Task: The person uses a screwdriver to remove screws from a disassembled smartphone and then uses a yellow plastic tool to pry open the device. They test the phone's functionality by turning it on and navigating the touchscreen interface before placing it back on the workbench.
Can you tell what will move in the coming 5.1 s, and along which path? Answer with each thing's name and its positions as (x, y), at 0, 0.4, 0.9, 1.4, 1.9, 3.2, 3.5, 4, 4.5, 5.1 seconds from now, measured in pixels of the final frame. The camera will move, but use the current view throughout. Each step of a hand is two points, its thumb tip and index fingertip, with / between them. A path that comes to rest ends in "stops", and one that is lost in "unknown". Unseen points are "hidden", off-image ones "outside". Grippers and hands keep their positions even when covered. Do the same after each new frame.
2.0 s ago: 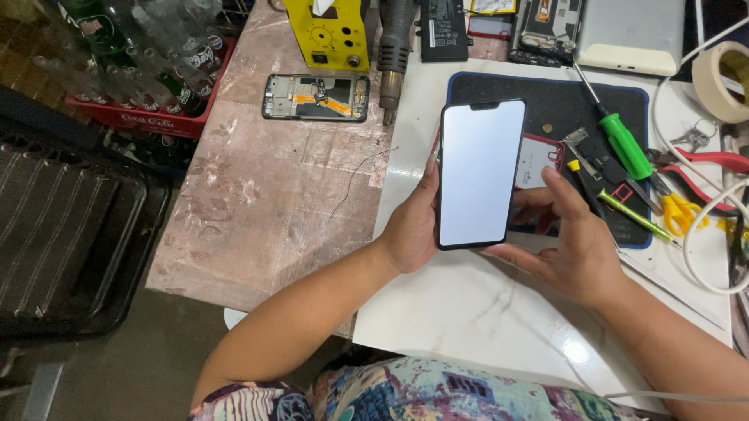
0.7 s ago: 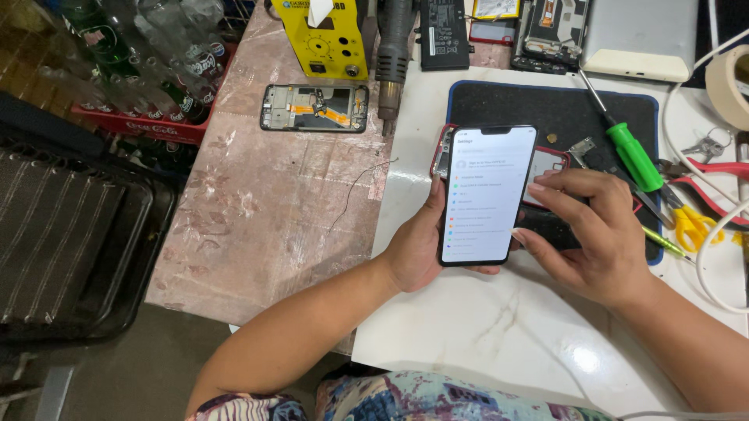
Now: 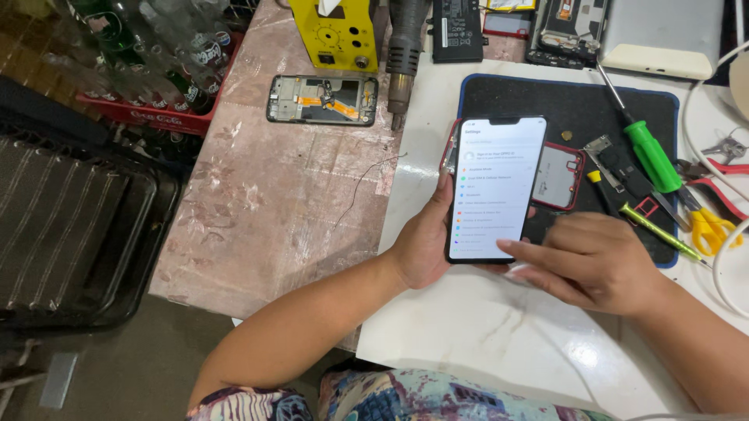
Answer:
right hand: (520, 273)/(508, 241) (523, 263)/(515, 211) (537, 257)/(529, 233) (529, 262)/(520, 235) (524, 257)/(516, 210) (515, 266)/(510, 210) (514, 267)/(509, 209) (515, 266)/(511, 209) (518, 262)/(517, 207) (527, 254)/(536, 187)

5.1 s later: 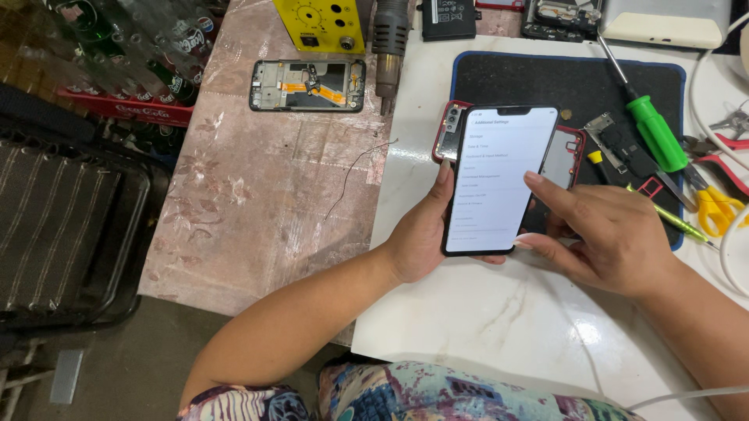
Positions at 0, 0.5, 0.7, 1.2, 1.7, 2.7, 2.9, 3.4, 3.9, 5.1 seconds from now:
black smartphone with back cover removed: (495, 180) (494, 180) (494, 180) (495, 180) (493, 179) (494, 181) (496, 182) (507, 191) (512, 197) (495, 181)
left hand: (439, 167)/(507, 175) (439, 166)/(505, 171) (439, 164)/(507, 173) (439, 165)/(509, 176) (438, 165)/(505, 173) (438, 165)/(512, 176) (441, 166)/(513, 182) (457, 173)/(525, 200) (461, 181)/(524, 214) (440, 165)/(508, 173)
right hand: (523, 244)/(531, 174) (524, 245)/(513, 205) (523, 244)/(512, 207) (553, 216)/(524, 179) (568, 232)/(519, 191) (560, 242)/(521, 202) (565, 228)/(537, 179) (567, 216)/(550, 163) (570, 217)/(556, 162) (550, 245)/(517, 206)

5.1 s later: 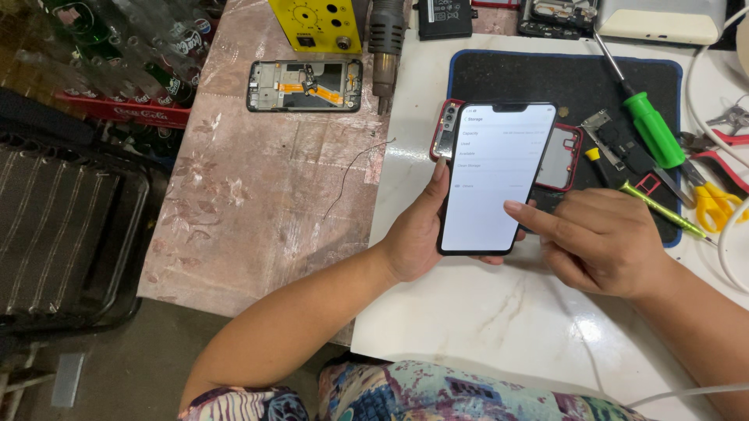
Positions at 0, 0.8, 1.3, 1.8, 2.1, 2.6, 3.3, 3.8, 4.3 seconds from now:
left hand: (435, 164)/(504, 171) (437, 160)/(513, 171) (446, 172)/(515, 183) (451, 171)/(519, 182) (449, 173)/(518, 180) (436, 164)/(514, 178) (430, 158)/(509, 165) stops
right hand: (548, 242)/(514, 204) (542, 250)/(505, 215) (567, 220)/(541, 177) (591, 194)/(586, 142) (590, 192)/(586, 137) (561, 220)/(541, 193) (509, 294)/(490, 261) (516, 289)/(496, 252) (517, 289)/(497, 252)

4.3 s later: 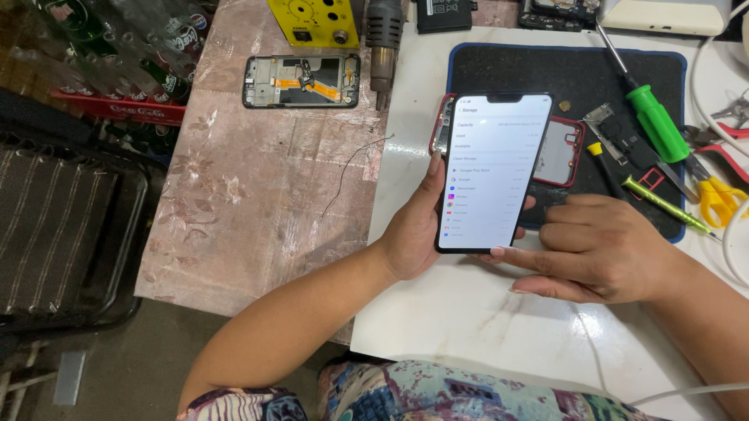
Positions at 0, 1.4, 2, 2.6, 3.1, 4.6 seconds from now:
black smartphone with back cover removed: (489, 173) (490, 174) (492, 174) (492, 175) (504, 178) (508, 182)
left hand: (429, 154)/(512, 160) (432, 154)/(513, 162) (431, 155)/(514, 165) (433, 155)/(514, 163) (446, 162)/(512, 179) (451, 167)/(510, 179)
right hand: (520, 287)/(500, 250) (518, 288)/(496, 253) (519, 287)/(502, 254) (518, 286)/(498, 253) (530, 248)/(525, 187) (492, 267)/(474, 217)

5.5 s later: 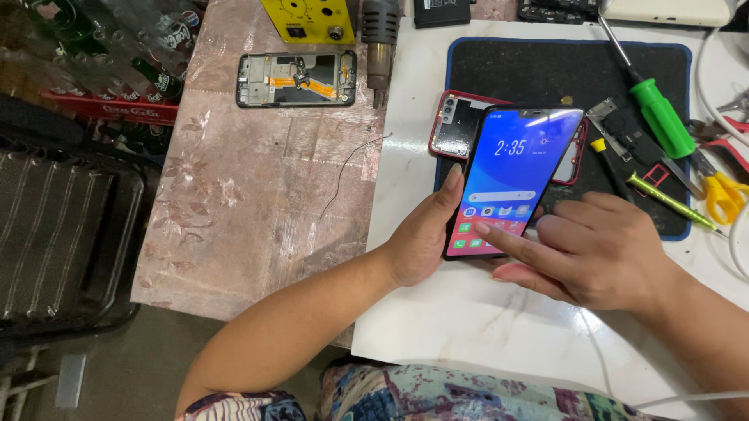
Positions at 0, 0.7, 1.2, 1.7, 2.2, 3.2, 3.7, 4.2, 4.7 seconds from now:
black smartphone with back cover removed: (507, 184) (499, 179) (494, 175) (494, 175) (494, 175) (501, 182) (504, 186) (512, 191) (521, 197)
left hand: (450, 168)/(515, 186) (440, 164)/(517, 171) (431, 163)/(512, 170) (430, 160)/(510, 173) (427, 161)/(512, 178) (437, 165)/(518, 185) (439, 170)/(513, 187) (447, 176)/(521, 198) (455, 181)/(525, 204)
right hand: (503, 274)/(486, 232) (506, 266)/(495, 233) (525, 250)/(525, 192) (524, 257)/(518, 211) (526, 254)/(516, 210) (528, 289)/(498, 233) (531, 257)/(523, 197) (536, 257)/(537, 181) (529, 264)/(521, 182)

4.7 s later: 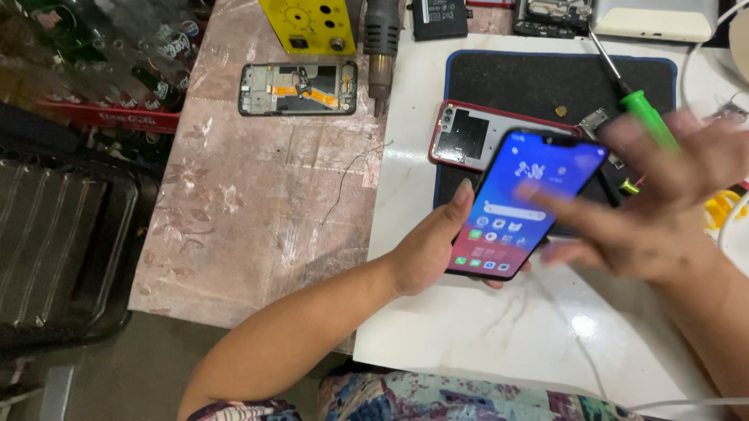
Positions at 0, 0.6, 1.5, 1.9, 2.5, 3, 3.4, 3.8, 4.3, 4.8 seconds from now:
black smartphone with back cover removed: (520, 203) (497, 188) (475, 166) (475, 171) (497, 201) (498, 210) (503, 210) (503, 211) (506, 210) (486, 167)
left hand: (457, 188)/(523, 212) (430, 170)/(515, 183) (413, 160)/(502, 159) (410, 164)/(502, 165) (435, 163)/(531, 194) (442, 173)/(527, 197) (445, 172)/(530, 206) (444, 177)/(533, 201) (445, 177)/(532, 209) (430, 176)/(498, 176)
right hand: (529, 267)/(520, 189) (529, 280)/(521, 210) (510, 267)/(501, 248) (510, 269)/(506, 245) (570, 220)/(556, 209) (561, 226)/(549, 211) (561, 229)/(549, 216) (561, 231)/(549, 218) (563, 229)/(552, 218) (520, 260)/(538, 194)

